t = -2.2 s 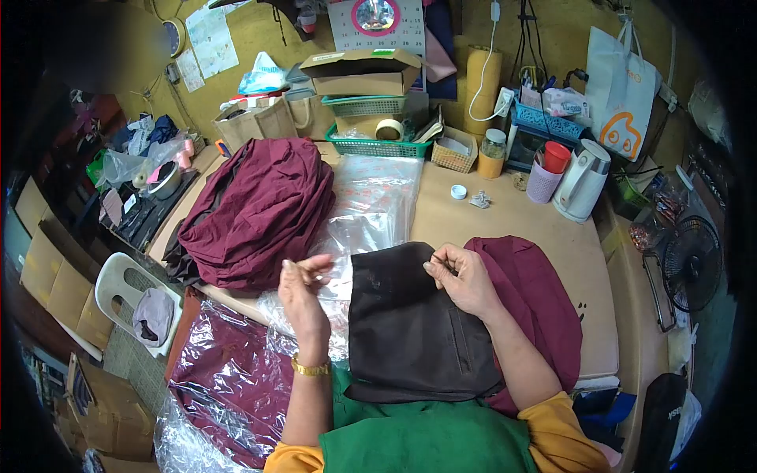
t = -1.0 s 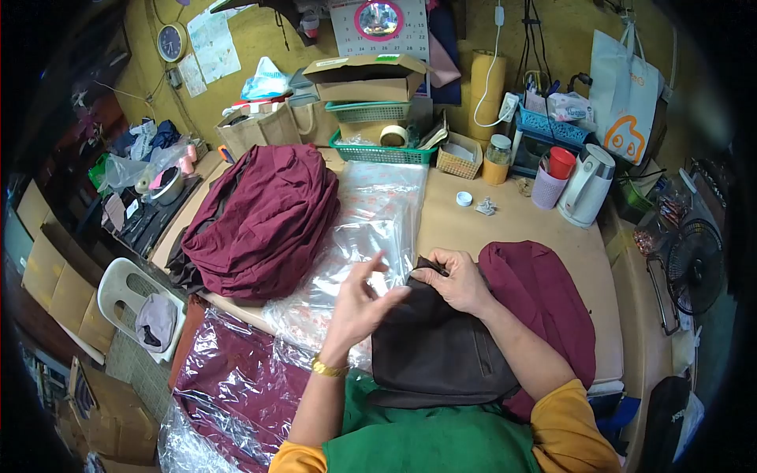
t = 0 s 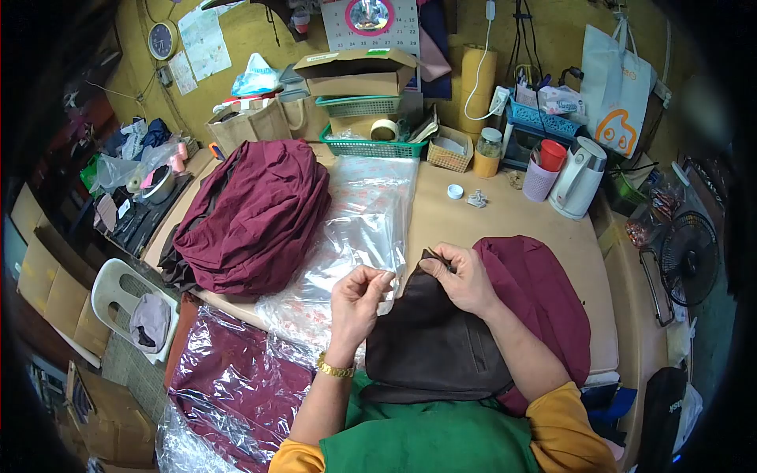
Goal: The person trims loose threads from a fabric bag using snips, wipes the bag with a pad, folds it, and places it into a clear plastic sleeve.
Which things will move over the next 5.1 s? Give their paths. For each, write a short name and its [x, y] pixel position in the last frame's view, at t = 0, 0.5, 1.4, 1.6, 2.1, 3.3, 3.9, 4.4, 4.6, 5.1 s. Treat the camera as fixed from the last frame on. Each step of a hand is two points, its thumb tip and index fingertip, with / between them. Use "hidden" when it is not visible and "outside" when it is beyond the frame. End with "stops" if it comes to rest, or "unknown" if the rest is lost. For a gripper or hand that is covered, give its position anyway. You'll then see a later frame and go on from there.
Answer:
maroon fabric bag with dark lining: [485, 324] [485, 328] [483, 316] [481, 314] [475, 315] [498, 283] [494, 284] [483, 286] stops
black thread snips: hidden [433, 251] hidden hidden [442, 278] hidden hidden [410, 326] [406, 330] [404, 334]
left hand: [388, 274]/[390, 279] [367, 276]/[381, 289] [396, 297]/[388, 307] [386, 290]/[379, 305] [314, 275]/[316, 273] [327, 329]/[327, 339] [370, 314]/[379, 312] [313, 317]/[328, 324] [281, 317]/[299, 321] [349, 329]/[348, 319]
right hand: [420, 262]/[428, 271] [418, 263]/[431, 247] [448, 208]/[450, 210] [421, 246]/[423, 226] [447, 279]/[441, 263] [417, 286]/[422, 284] [414, 292]/[421, 290] [392, 338]/[406, 314] [389, 337]/[404, 316] [387, 338]/[392, 333]

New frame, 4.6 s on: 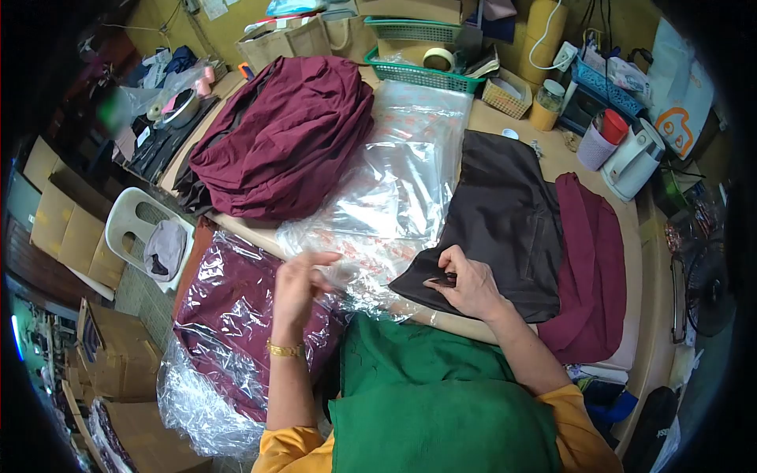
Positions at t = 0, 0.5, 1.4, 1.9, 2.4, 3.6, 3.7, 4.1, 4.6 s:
maroon fabric bag with dark lining: [532, 246] [537, 242] [544, 245] [536, 248] [536, 248] [526, 270] [528, 278] [512, 268] [436, 207]
black thread snips: [446, 279] [446, 285] [470, 285] [443, 300] [430, 293] hidden hidden hidden [531, 152]
left hand: [306, 248]/[326, 255] [385, 270]/[384, 257] [388, 273]/[384, 275] [392, 284]/[398, 285] [384, 278]/[398, 287] [428, 276]/[409, 248] [440, 285]/[421, 258] [384, 318]/[375, 312] [269, 260]/[282, 271]
right hand: [426, 285]/[446, 263] [426, 286]/[433, 281] [447, 275]/[455, 275] [420, 302]/[426, 292] [429, 301]/[434, 281] [485, 320]/[483, 303] [495, 271]/[492, 247] [462, 141]/[471, 147] [526, 156]/[539, 148]

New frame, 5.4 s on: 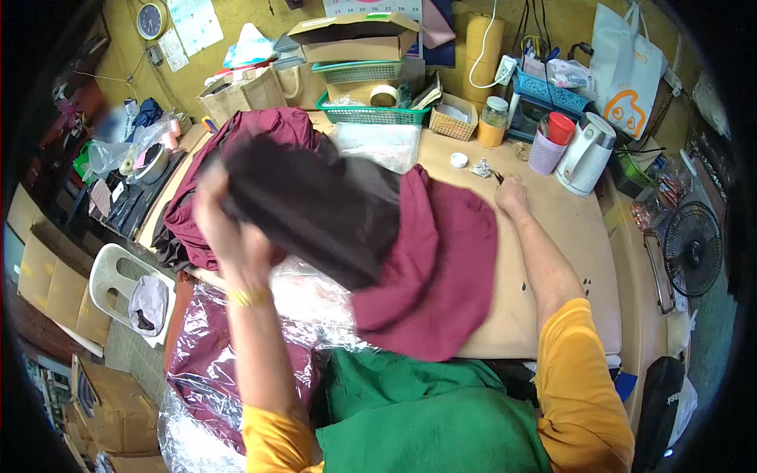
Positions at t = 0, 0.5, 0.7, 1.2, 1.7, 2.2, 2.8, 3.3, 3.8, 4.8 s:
maroon fabric bag with dark lining: [378, 242] [346, 263] [339, 300] [326, 308] [339, 293] [384, 309] [374, 226] [391, 233] [396, 257] [373, 277]
black thread snips: [499, 179] [510, 194] stops
left hand: [221, 170]/[228, 152] [472, 330]/[482, 303] [457, 361]/[452, 348] [435, 362]/[443, 329] [339, 361]/[348, 329] [281, 316]/[260, 305] [242, 174]/[218, 155] [415, 251]/[394, 236] [422, 235]/[422, 243] [430, 295]/[422, 297]
right hand: [500, 185]/[504, 182] [498, 194]/[470, 182] [430, 253]/[437, 206] [445, 196]/[451, 195] [404, 184]/[410, 184] [486, 286]/[483, 270] [551, 256]/[542, 258] [492, 287]/[501, 263] [428, 272]/[418, 253] [421, 271]/[399, 252]

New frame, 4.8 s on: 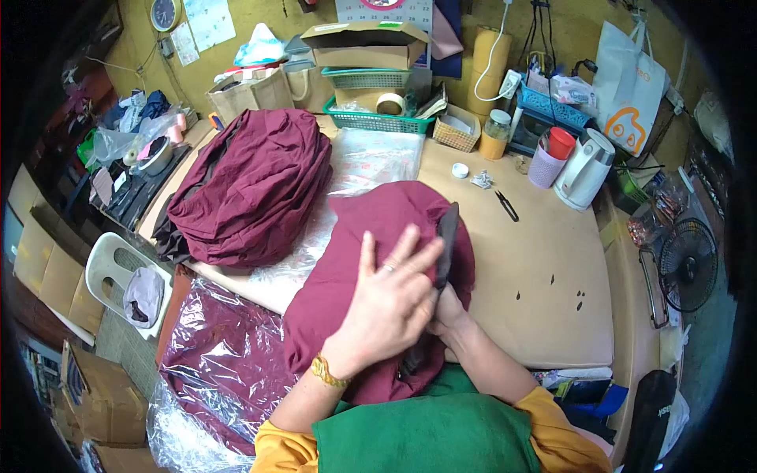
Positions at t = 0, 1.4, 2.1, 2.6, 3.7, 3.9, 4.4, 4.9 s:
maroon fabric bag with dark lining: [373, 278] [433, 199] [396, 218] [405, 247] [437, 277] [418, 238] [423, 228] [404, 244]
left hand: [428, 297]/[420, 298] [420, 303]/[420, 282] [353, 239]/[345, 219] [387, 292]/[373, 279] [344, 236]/[334, 241] [310, 206]/[296, 196] [398, 291]/[366, 252] [409, 300]/[401, 283]
right hand: [420, 274]/[399, 256] [426, 215]/[428, 195] [431, 251]/[435, 225] [451, 262]/[447, 255] [525, 198]/[521, 198] [525, 149]/[526, 134] [443, 269]/[458, 233] [413, 321]/[415, 287]

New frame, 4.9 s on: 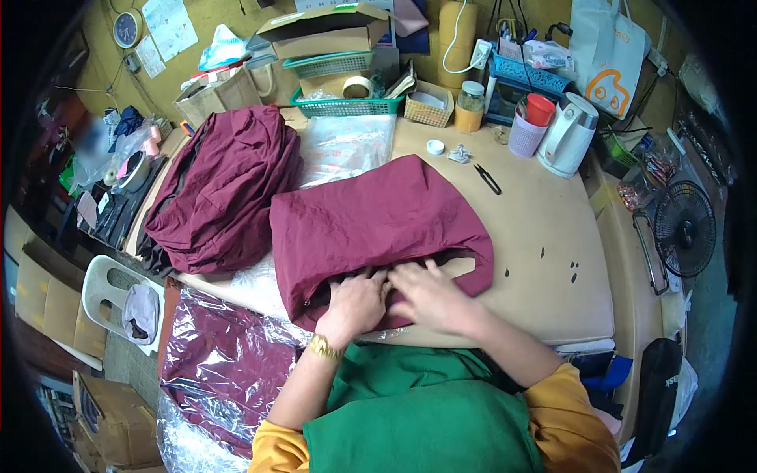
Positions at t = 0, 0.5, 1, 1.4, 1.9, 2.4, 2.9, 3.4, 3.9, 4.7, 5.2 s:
maroon fabric bag with dark lining: [378, 231] [389, 221] [401, 212] [402, 215] [404, 219] [409, 221] [422, 222] [422, 222] [425, 225] [417, 233] [386, 214]
left hand: [389, 288]/[381, 271] [375, 288]/[378, 273] [400, 265]/[410, 254] [408, 264]/[401, 256] [403, 261]/[399, 260] [419, 236]/[414, 227] [391, 301]/[393, 280] [390, 295]/[379, 296] [387, 292]/[375, 297] [335, 300]/[327, 300] [446, 295]/[437, 265]
right hand: [395, 310]/[394, 274] [455, 236]/[460, 225] [421, 287]/[416, 268] [419, 298]/[417, 278] [415, 302]/[410, 283] [412, 308]/[405, 286] [474, 239]/[469, 224] [390, 300]/[404, 295] [398, 301]/[401, 295] [516, 227]/[520, 233] [473, 214]/[474, 233]

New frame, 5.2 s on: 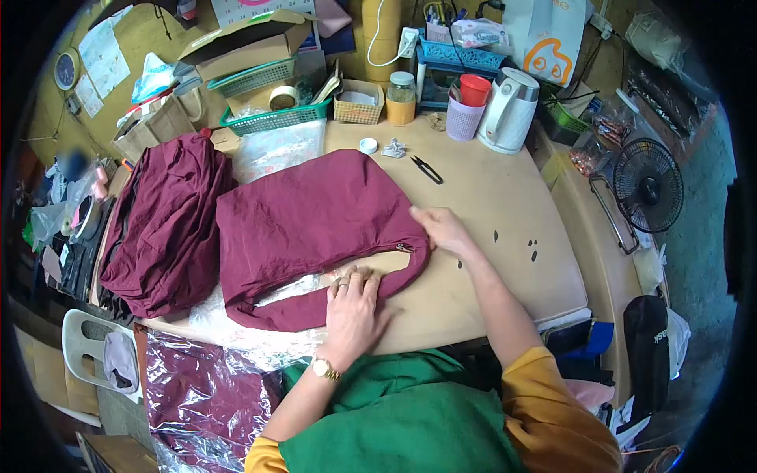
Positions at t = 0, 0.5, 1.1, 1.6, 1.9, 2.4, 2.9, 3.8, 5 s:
maroon fabric bag with dark lining: [319, 227] [305, 229] [303, 225] [315, 216] [318, 217] [319, 214] [323, 217] [328, 215] [325, 222]
left hand: [395, 301]/[379, 273] [367, 253]/[354, 269] [352, 237]/[343, 259] [355, 282]/[335, 290] [353, 270]/[342, 277] [366, 282]/[350, 277] [358, 258]/[347, 271] [346, 245]/[345, 271] [349, 332]/[342, 332]
right hand: [413, 210]/[417, 230] [386, 215]/[401, 244] [376, 245]/[372, 263] [383, 230]/[371, 226] [374, 243]/[364, 235] [370, 263]/[366, 233] [365, 269]/[357, 242] [368, 271]/[359, 266] [348, 290]/[353, 276]

